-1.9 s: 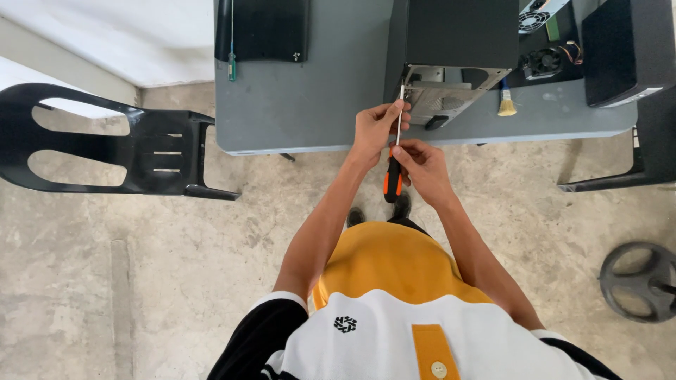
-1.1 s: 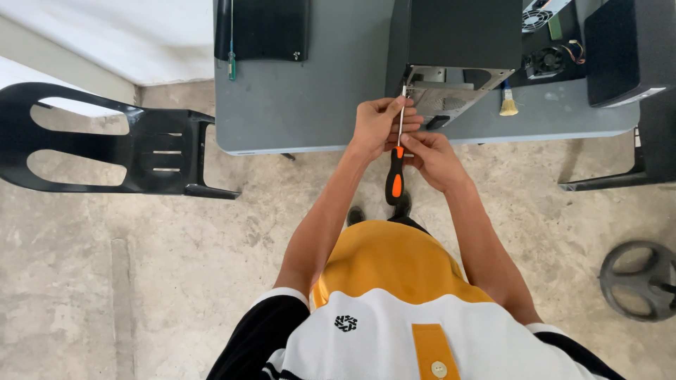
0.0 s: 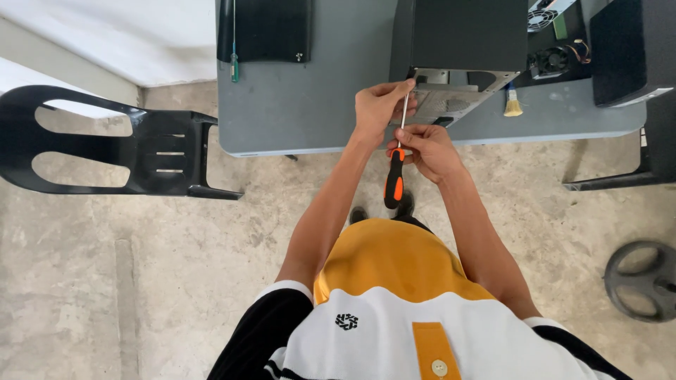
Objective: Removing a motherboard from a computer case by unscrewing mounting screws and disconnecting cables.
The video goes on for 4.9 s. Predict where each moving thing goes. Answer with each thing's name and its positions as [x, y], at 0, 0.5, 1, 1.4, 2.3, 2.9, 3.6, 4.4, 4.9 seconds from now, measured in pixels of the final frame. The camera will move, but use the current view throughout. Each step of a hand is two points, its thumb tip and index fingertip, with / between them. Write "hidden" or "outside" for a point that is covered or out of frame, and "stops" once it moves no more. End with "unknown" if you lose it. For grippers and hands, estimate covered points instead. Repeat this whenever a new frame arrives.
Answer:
orange and black screwdriver: [398, 157] [393, 157] [401, 160] [398, 160] [387, 156] [397, 156] [397, 159] [460, 190] [462, 211]
small metal screw: hidden hidden hidden hidden [412, 86] [413, 78] [413, 80] [329, 63] [297, 57]
left hand: [415, 83]/[408, 87] [411, 83]/[413, 89] [415, 81]/[413, 88] [415, 82]/[414, 87] [414, 89]/[411, 93] [417, 79]/[413, 87] [413, 79]/[417, 86] [360, 123]/[366, 132] [303, 59]/[301, 56]
right hand: [396, 130]/[394, 134] [402, 127]/[395, 127] [404, 125]/[398, 131] [402, 124]/[398, 130] [396, 129]/[391, 126] [400, 125]/[396, 126] [391, 131]/[396, 131] [440, 183]/[441, 189] [450, 199]/[452, 204]

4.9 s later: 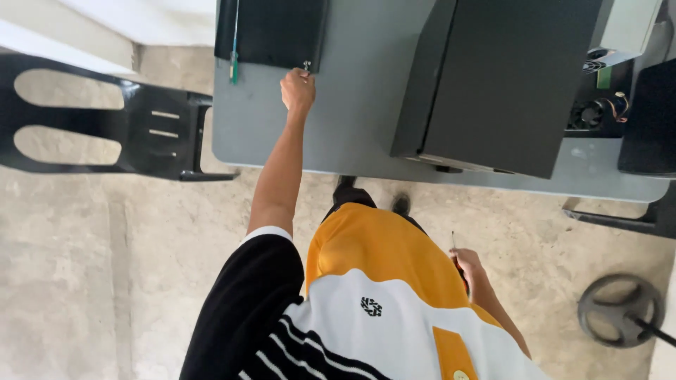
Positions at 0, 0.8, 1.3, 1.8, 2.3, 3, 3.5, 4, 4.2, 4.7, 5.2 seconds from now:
orange and black screwdriver: [456, 260] [415, 221] [458, 246] [601, 156] [636, 111] [630, 116] [636, 121] [661, 112] [666, 109] [647, 129] [607, 103]
black case side panel: [423, 79] [423, 79] [423, 79] [431, 59] [431, 83] [396, 70] [321, 93] [288, 77] [317, 135] [317, 141] [314, 136]
left hand: [312, 76]/[309, 72] [303, 65]/[300, 65] [421, 42]/[399, 18] [478, 60]/[496, 36] [496, 100]/[498, 74] [401, 136]/[389, 141] [294, 135]/[291, 127] [248, 139]/[247, 131] [275, 181]/[269, 172] [283, 194]/[281, 194] [272, 192]/[268, 203]
right hand: [447, 246]/[448, 249] [405, 210]/[409, 215] [464, 219]/[464, 231] [641, 105]/[628, 103] [591, 104]/[617, 125] [591, 105]/[616, 123] [593, 109]/[619, 131] [606, 106]/[637, 126] [606, 103]/[641, 125] [591, 116]/[627, 139] [542, 97]/[592, 122]

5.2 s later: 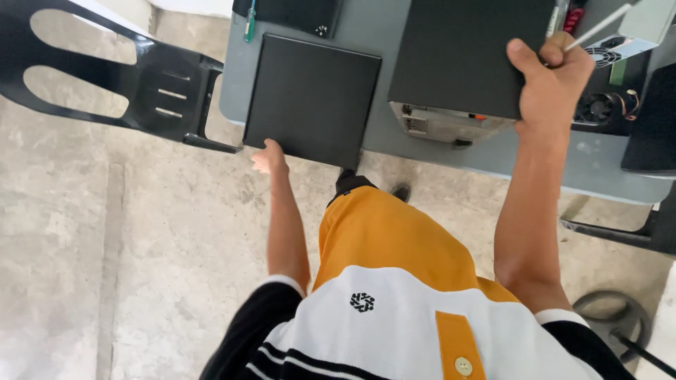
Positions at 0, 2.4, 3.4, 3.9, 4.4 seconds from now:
orange and black screwdriver: [570, 47] outside [469, 5] [655, 196] [527, 122]
left hand: [266, 142]/[261, 155] [438, 69]/[447, 60] [468, 49]/[478, 39] [461, 54]/[465, 37] [454, 76]/[469, 50]
right hand: [515, 42]/[557, 67] outside outside outside [441, 125]/[575, 100]

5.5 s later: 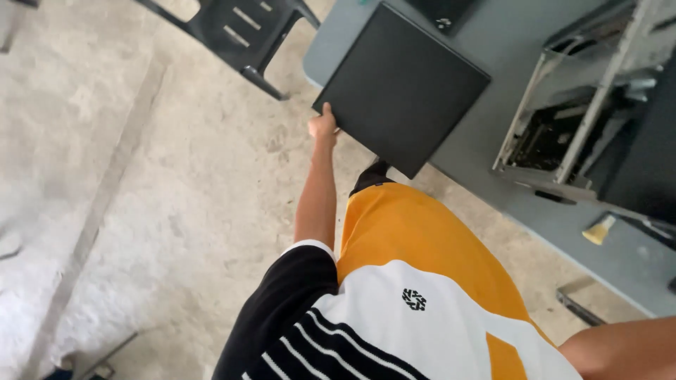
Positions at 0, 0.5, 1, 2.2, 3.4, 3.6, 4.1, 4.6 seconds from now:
orange and black screwdriver: hidden hidden hidden outside [584, 261] [612, 231] outside outside
black computer case: [602, 121] [602, 121] [602, 121] [602, 121] outside outside [655, 67] [600, 102]
black case side panel: [402, 90] [357, 108] [349, 87] outside outside stops
left hand: [325, 97]/[322, 116] [276, 121]/[288, 130] [281, 127]/[292, 132] outside outside outside [537, 11]/outside [470, 76]/[456, 65]

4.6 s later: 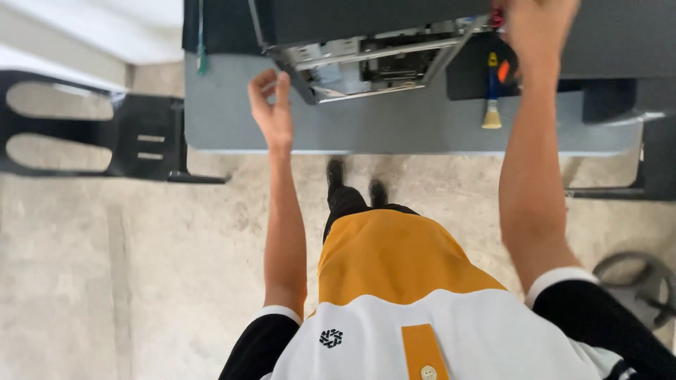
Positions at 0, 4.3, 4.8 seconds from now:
orange and black screwdriver: [507, 68] [455, 87] [456, 100]
black computer case: [370, 32] [386, 8] [386, 8]
left hand: [284, 76]/[272, 76] outside/[335, 2] unknown
right hand: outside/[505, 20] [455, 58]/[443, 63] [459, 78]/[453, 60]

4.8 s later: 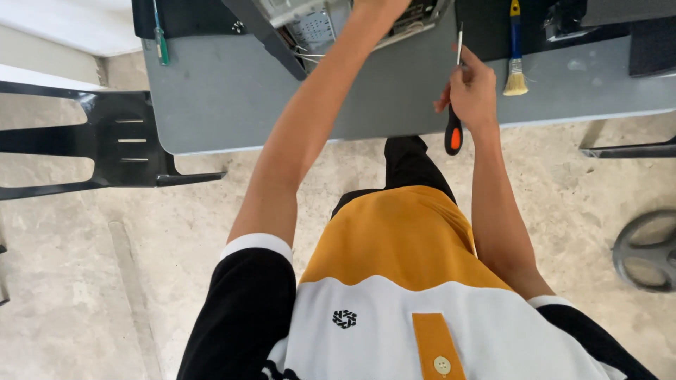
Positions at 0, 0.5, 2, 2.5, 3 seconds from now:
orange and black screwdriver: [456, 100] [457, 98] [421, 49] [431, 79] [441, 108]
right hand: [458, 71]/[448, 46] [447, 38]/[439, 25] [422, 54]/[413, 32] [423, 54]/[423, 66] [423, 48]/[414, 36]

